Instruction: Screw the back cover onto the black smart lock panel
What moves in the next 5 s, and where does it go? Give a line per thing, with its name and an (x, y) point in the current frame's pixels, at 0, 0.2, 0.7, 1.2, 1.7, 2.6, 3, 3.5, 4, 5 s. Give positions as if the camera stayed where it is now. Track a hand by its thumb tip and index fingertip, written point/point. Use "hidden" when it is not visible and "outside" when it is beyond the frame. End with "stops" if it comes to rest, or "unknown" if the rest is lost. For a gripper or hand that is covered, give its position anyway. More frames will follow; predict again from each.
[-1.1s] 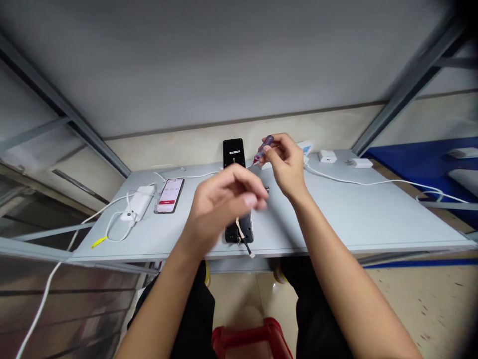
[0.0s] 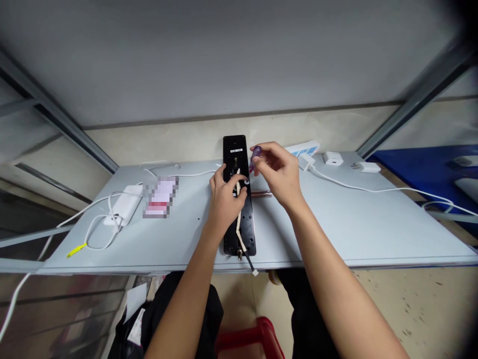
purple-handled screwdriver with red collar: (254, 162) (254, 162) (257, 164) (252, 166) (248, 167) (250, 172) (247, 173) (248, 172) (250, 169) (248, 173)
left hand: (241, 188)/(246, 181) (241, 189)/(246, 181) (241, 189)/(247, 181) (241, 188)/(247, 180) (241, 189)/(248, 179) (242, 190)/(250, 179) (242, 191)/(250, 180) (241, 190)/(235, 166) (242, 189)/(231, 169) (242, 190)/(233, 173)
right hand: (252, 159)/(252, 155) (252, 159)/(254, 156) (248, 156)/(269, 158) (248, 161)/(251, 156) (247, 159)/(242, 155) (242, 159)/(253, 161) (241, 161)/(245, 162) (241, 158)/(248, 159) (245, 157)/(253, 153) (242, 161)/(254, 155)

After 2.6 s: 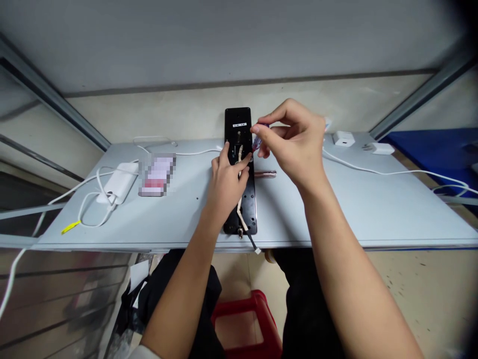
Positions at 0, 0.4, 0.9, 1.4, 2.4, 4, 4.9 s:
purple-handled screwdriver with red collar: (256, 143) (253, 142) (254, 141) (258, 138) (254, 143) (194, 172) (271, 128)
tiny black screw: (198, 198) (198, 198) (198, 198) (198, 198) (198, 198) (198, 198) (237, 149)
left hand: (245, 168)/(253, 157) (244, 169)/(253, 158) (243, 168)/(237, 142) (244, 167)/(232, 146) (245, 168)/(235, 150) unknown
right hand: (249, 124)/(260, 130) (247, 125)/(252, 130) (248, 122)/(255, 126) (253, 120)/(261, 119) (248, 127)/(262, 120) (190, 161)/(197, 160) (295, 100)/(297, 111)

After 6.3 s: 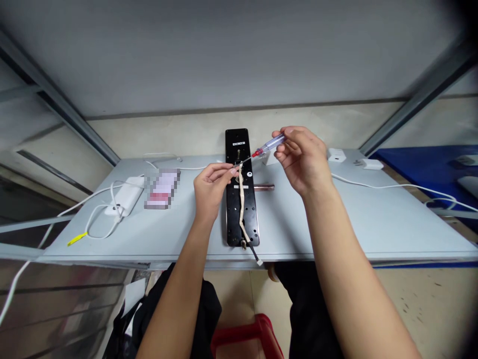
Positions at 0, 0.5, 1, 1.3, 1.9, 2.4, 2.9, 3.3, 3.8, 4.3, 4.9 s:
purple-handled screwdriver with red collar: (264, 149) (265, 148) (259, 145) (255, 146) (255, 152) (243, 155) (241, 156) (242, 157) (242, 157) stops
tiny black screw: (238, 167) (240, 166) (229, 162) (225, 161) (233, 173) (226, 175) (226, 177) hidden hidden hidden hidden
left hand: (237, 168)/(232, 168) (239, 168)/(232, 168) (231, 162)/(224, 164) (228, 162)/(219, 160) (219, 164)/(213, 172) (214, 170)/(217, 171) (229, 183)/(230, 175) stops
right hand: (281, 127)/(283, 133) (283, 127)/(285, 133) (277, 132)/(282, 130) (273, 137)/(282, 138) (264, 140)/(272, 135) (249, 150)/(254, 143) (248, 151)/(252, 144) (246, 150)/(253, 144) (248, 149)/(255, 143) (253, 147)/(259, 143) (257, 148)/(262, 144)

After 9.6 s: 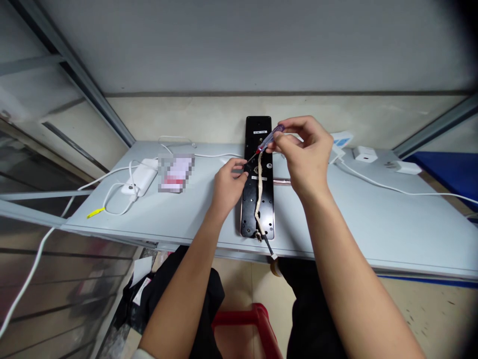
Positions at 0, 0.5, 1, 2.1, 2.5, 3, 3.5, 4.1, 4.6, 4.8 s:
right hand: (275, 134)/(281, 128) (275, 134)/(282, 128) (274, 134)/(281, 128) (277, 133)/(285, 131) (282, 131)/(291, 132) (288, 127)/(298, 131) (290, 129)/(298, 129) (285, 130)/(294, 123) (271, 139)/(284, 132) (266, 142)/(279, 135)

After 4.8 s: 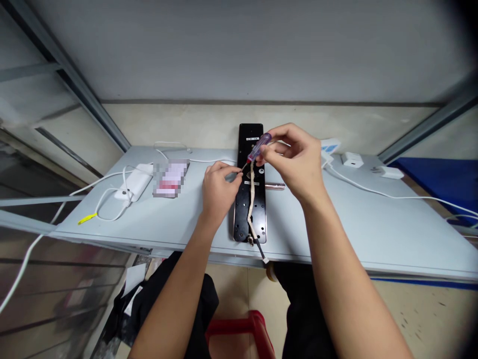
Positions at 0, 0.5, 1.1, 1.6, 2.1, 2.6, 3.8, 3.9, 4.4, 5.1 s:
purple-handled screwdriver with red collar: (256, 151) (255, 151) (254, 151) (253, 151) (253, 146) (247, 147) (244, 150) (242, 152) (245, 152) (241, 155)
right hand: (256, 150)/(268, 143) (255, 149)/(266, 143) (252, 151)/(264, 144) (254, 149)/(264, 143) (256, 142)/(262, 137) (249, 147)/(253, 140) (240, 147)/(239, 138) (240, 149)/(236, 142) (236, 140)/(245, 142) (240, 145)/(242, 148)

